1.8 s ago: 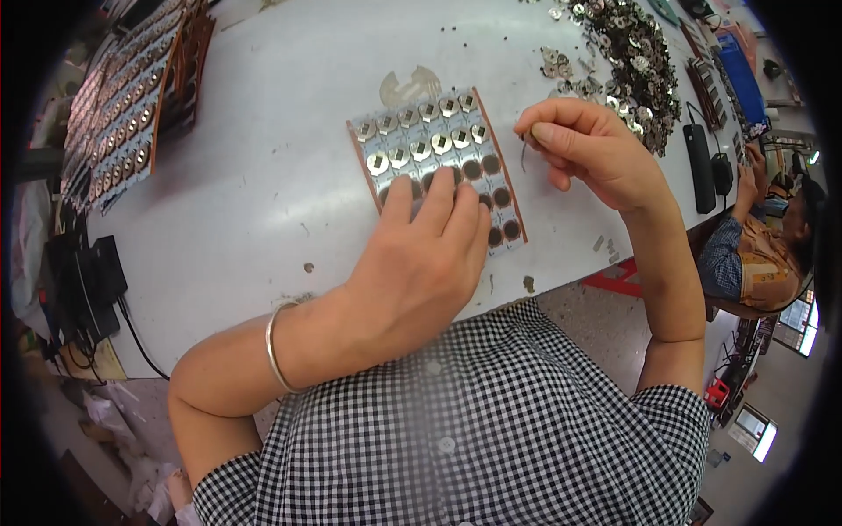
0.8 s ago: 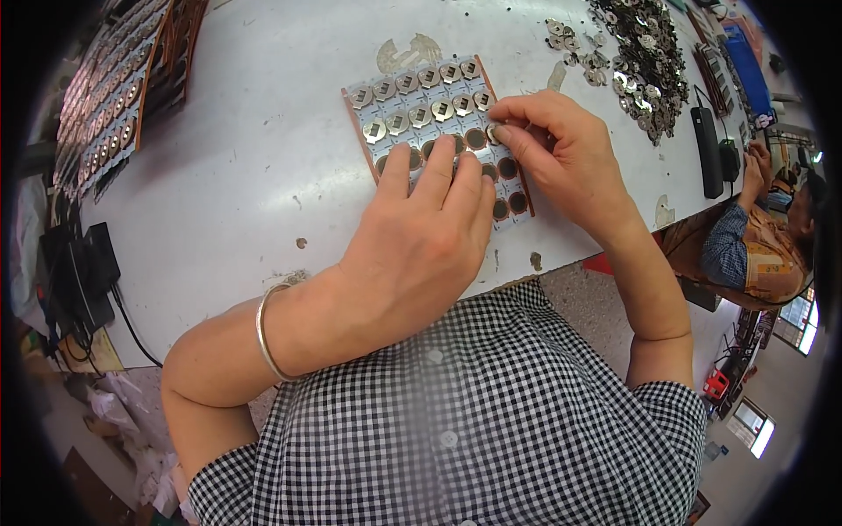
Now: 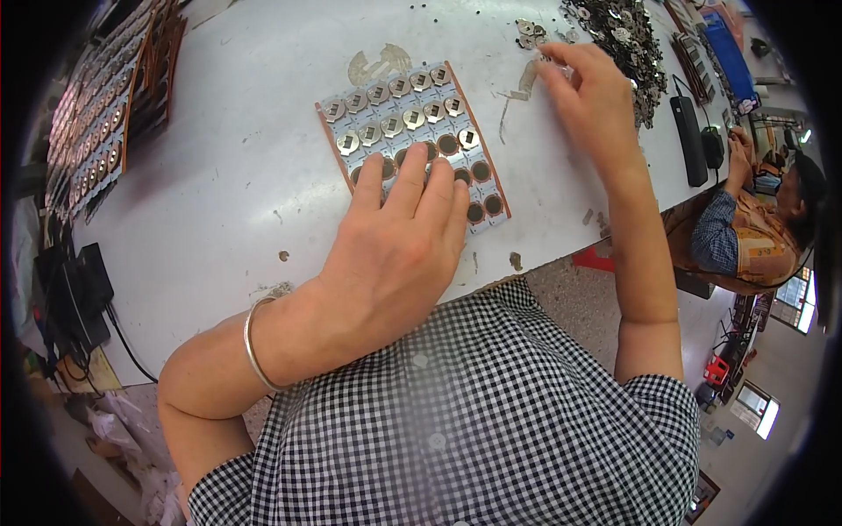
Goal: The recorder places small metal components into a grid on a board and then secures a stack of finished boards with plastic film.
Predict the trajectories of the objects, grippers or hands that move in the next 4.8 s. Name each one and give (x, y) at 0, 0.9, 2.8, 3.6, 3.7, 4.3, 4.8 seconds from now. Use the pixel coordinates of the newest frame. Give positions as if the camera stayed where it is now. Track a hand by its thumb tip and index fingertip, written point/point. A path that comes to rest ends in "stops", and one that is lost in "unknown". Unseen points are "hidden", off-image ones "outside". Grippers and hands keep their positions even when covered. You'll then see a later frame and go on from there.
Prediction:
small round metal clip: (542, 54) (489, 120) (448, 145) stops
small round metal clip: hidden hidden hidden hidden hidden (522, 34) (509, 51)
right hand: (539, 65)/(541, 48) (492, 128)/(480, 102) (538, 57)/(536, 40) (546, 30)/(536, 17) (539, 45)/(531, 34) (530, 47)/(522, 34) (520, 42)/(505, 47)

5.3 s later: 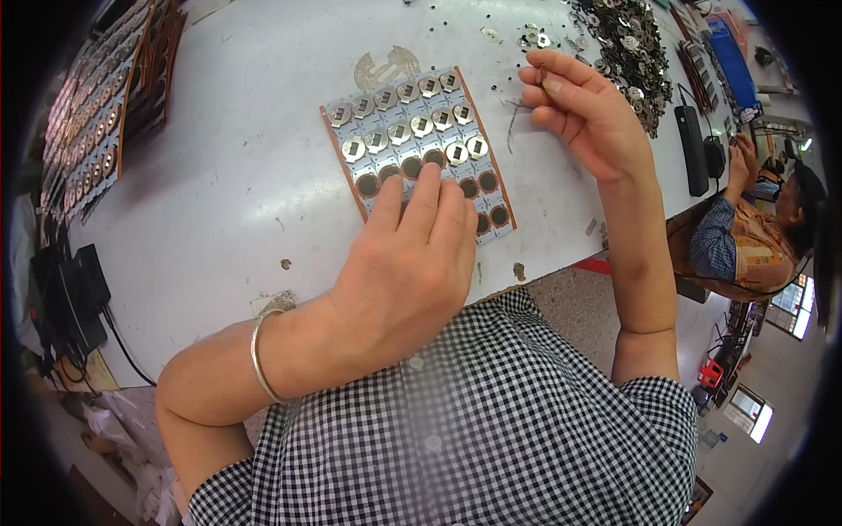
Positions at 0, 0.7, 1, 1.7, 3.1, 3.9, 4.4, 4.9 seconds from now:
small round metal clip: (543, 79) (517, 123) (507, 132) (483, 119) (434, 161) stops
small round metal clip: hidden hidden hidden hidden hidden outside (461, 116) (452, 144)
left hand: (444, 246)/(454, 205) (441, 249)/(456, 206) (442, 251)/(456, 209) (452, 258)/(459, 222) (445, 268)/(455, 224) (447, 263)/(445, 236) (424, 223)/(424, 199) (392, 157)/(384, 72)
right hand: (551, 75)/(522, 55) (522, 124)/(506, 90) (517, 129)/(504, 105) (494, 104)/(472, 100) (450, 163)/(446, 139) outside (470, 108)/(462, 103) (457, 142)/(448, 134)

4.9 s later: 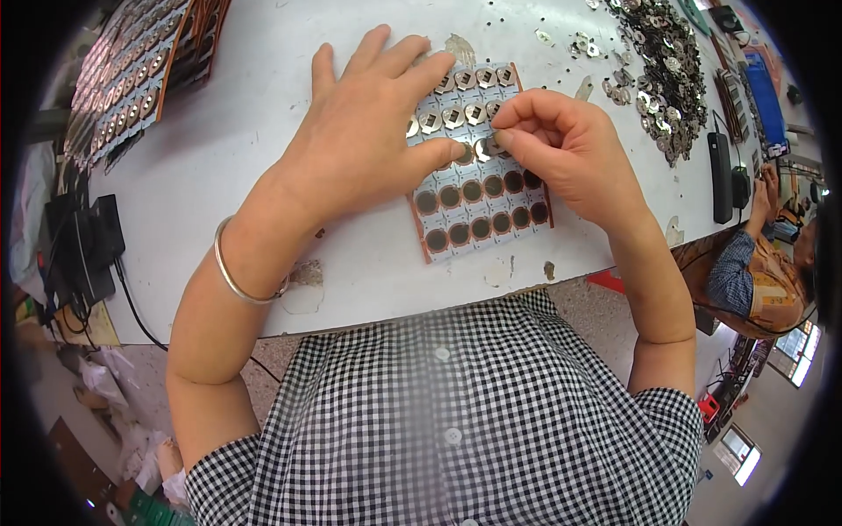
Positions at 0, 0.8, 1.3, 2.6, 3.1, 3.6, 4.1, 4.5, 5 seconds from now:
small round metal clip: (499, 137) (518, 127) (469, 149) (454, 153) (461, 154) stops
small round metal clip: hidden hidden hidden hidden (547, 38) (546, 86) (524, 149) (457, 156) (442, 157)
left hand: (438, 142)/(439, 58) (459, 132)/(454, 66) (457, 128)/(441, 73) (433, 113)/(444, 65) (430, 116)/(434, 70) (430, 119)/(430, 72) (433, 115)/(426, 69) (429, 119)/(422, 85) (431, 115)/(417, 85)
right hand: (503, 136)/(496, 127) (525, 110)/(510, 105) (483, 137)/(479, 130) (470, 161)/(469, 134) (555, 50)/(548, 26) (554, 78)/(548, 70) (538, 150)/(523, 135) (467, 147)/(454, 130) (458, 153)/(450, 137)

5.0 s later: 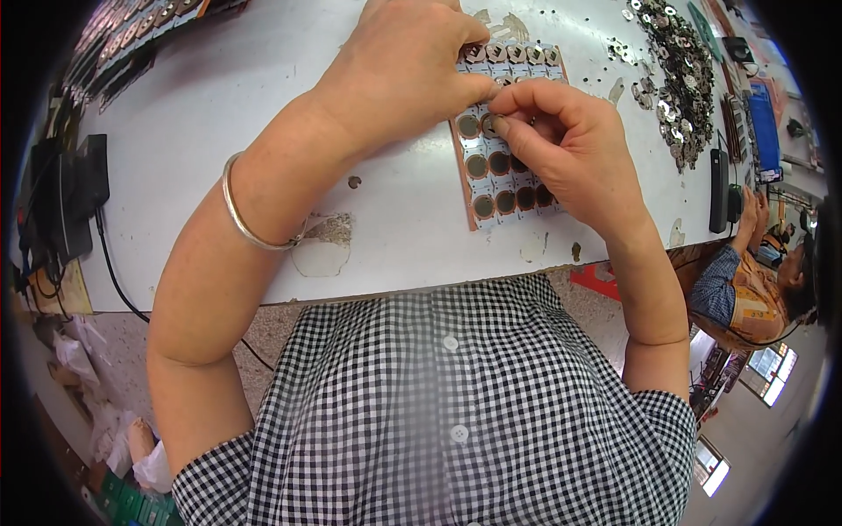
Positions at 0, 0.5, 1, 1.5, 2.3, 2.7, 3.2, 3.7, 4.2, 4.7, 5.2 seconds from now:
small round metal clip: hidden hidden hidden (595, 38) (622, 84) (610, 94) (607, 126) (509, 132) (468, 129) (465, 125) (473, 130)
left hand: (487, 81)/(474, 51) (487, 80)/(476, 45) (474, 85)/(471, 44) (476, 88)/(474, 48) (477, 86)/(472, 45) (477, 86)/(473, 43) (473, 83)/(472, 41) (468, 77)/(469, 40) (488, 76)/(478, 41) (484, 74)/(477, 44) (482, 85)/(478, 55)
right hand: (503, 125)/(495, 109) (495, 133)/(496, 112) (623, 53)/(622, 36) (599, 33)/(589, 30) (621, 79)/(615, 71) (619, 94)/(606, 79) (610, 132)/(611, 122) (507, 136)/(504, 125) (483, 124)/(474, 112) (472, 140)/(480, 119) (553, 4)/outside

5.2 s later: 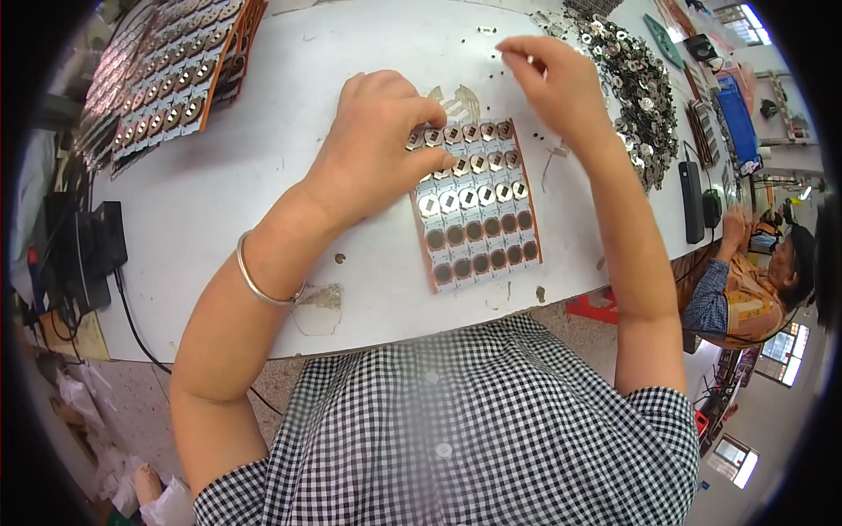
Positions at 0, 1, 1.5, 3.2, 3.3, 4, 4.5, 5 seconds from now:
small round metal clip: hidden (525, 174) (526, 219) stops
small round metal clip: hidden hidden hidden (535, 81) (527, 145) (507, 225) (504, 223) (510, 220)
right hand: (497, 63)/(496, 48) (528, 170)/(520, 157) (527, 222)/(524, 204) (542, 90)/(537, 84) (539, 146)/(527, 130) (514, 221)/(512, 214) (510, 232)/(513, 207) (523, 217)/(523, 189)

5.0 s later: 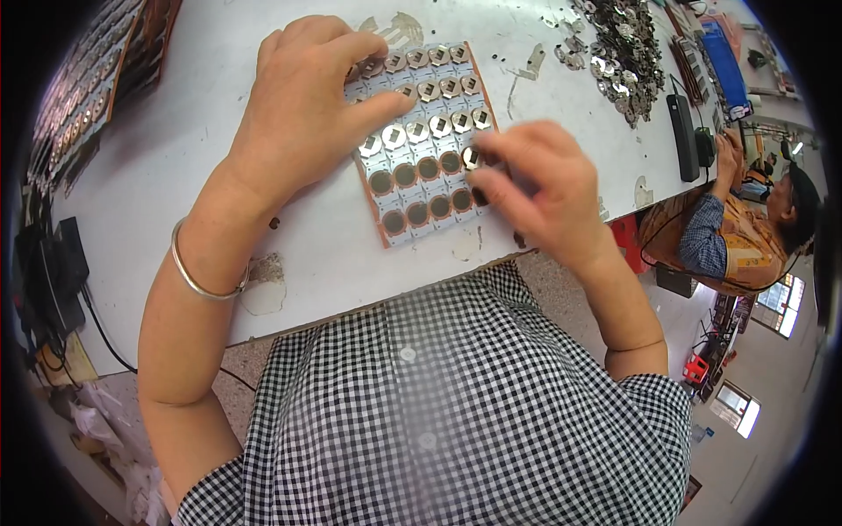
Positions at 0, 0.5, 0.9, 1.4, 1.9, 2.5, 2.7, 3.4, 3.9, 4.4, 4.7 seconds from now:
small round metal clip: hidden (544, 31) (553, 84) (575, 90) (455, 162) (457, 158) (451, 161) (458, 160) hidden hidden hidden
small round metal clip: hidden hidden (537, 79) (537, 79) (537, 79) (537, 79) (537, 79) (530, 76) (432, 171) (435, 160) (435, 164)
right hand: (494, 154)/(490, 121) (553, 37)/(549, 25) (580, 85)/(569, 71) (572, 95)/(569, 80) (459, 167)/(454, 152) (467, 171)/(461, 142) (460, 173)/(457, 141) (541, 83)/(543, 72) (457, 166)/(443, 157) (448, 162)/(441, 142) (447, 178)/(445, 148)

